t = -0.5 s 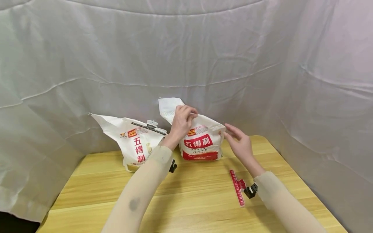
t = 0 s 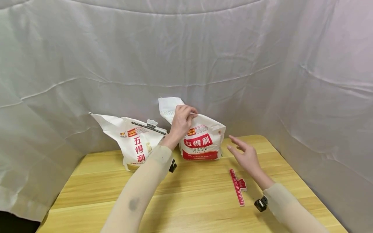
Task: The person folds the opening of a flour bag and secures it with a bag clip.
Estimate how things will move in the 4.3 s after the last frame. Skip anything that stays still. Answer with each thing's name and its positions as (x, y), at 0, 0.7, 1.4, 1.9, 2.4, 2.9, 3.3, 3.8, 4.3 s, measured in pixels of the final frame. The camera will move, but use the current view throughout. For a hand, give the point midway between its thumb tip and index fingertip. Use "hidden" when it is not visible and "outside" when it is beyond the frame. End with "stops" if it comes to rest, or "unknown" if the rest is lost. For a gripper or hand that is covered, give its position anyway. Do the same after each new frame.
red bag clip: (238, 187) (238, 187) (238, 187) (237, 187) (239, 189) (239, 187) (238, 186) (236, 178) (235, 168)
right hand: (230, 141) (236, 159) (241, 176) (242, 180) (243, 183) (243, 181) (242, 180) (242, 172) (242, 166)

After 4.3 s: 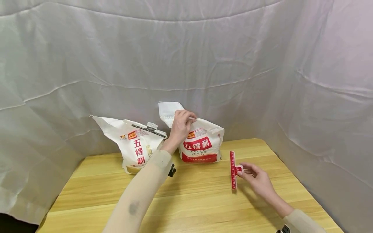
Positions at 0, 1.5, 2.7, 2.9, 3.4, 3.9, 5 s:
red bag clip: (234, 170) (225, 145) (218, 133) (217, 131) (215, 126) (212, 123) (210, 121)
right hand: (240, 168) (233, 145) (225, 132) (224, 130) (222, 126) (219, 123) (216, 121)

